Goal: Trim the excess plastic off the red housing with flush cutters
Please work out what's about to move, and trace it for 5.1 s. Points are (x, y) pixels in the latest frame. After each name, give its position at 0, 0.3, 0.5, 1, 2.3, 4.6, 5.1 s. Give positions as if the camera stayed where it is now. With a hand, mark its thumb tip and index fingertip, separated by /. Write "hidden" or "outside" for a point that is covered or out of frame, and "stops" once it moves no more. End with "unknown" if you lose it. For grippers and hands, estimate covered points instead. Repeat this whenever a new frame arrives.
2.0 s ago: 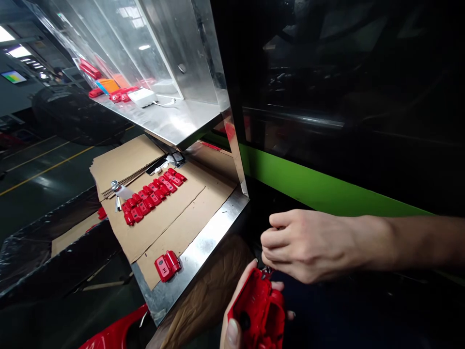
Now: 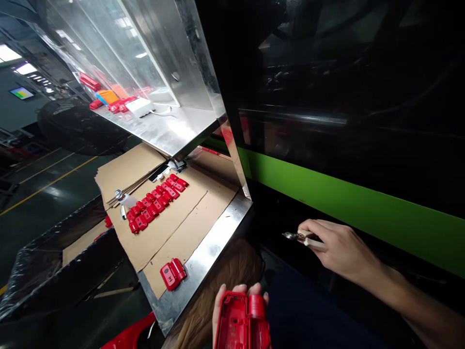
red plastic housing: hidden (233, 327) (223, 343) outside outside hidden outside
flush cutters with cream handles: (304, 238) (293, 247) (267, 298) (215, 342) (226, 332) hidden (221, 338)
right hand: (303, 238)/(300, 238) (287, 262)/(283, 243) (276, 318)/(256, 275) outside/(218, 314) (225, 341)/(231, 308) (204, 316)/(211, 334) outside/(217, 331)

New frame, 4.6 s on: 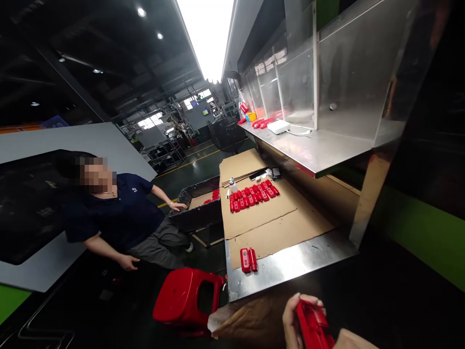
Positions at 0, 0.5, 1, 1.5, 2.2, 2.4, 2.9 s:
red plastic housing: hidden (288, 330) (257, 345) outside outside outside outside
flush cutters with cream handles: hidden (350, 345) outside outside outside outside outside
right hand: (309, 311)/(306, 332) outside/(337, 336) outside outside outside outside outside

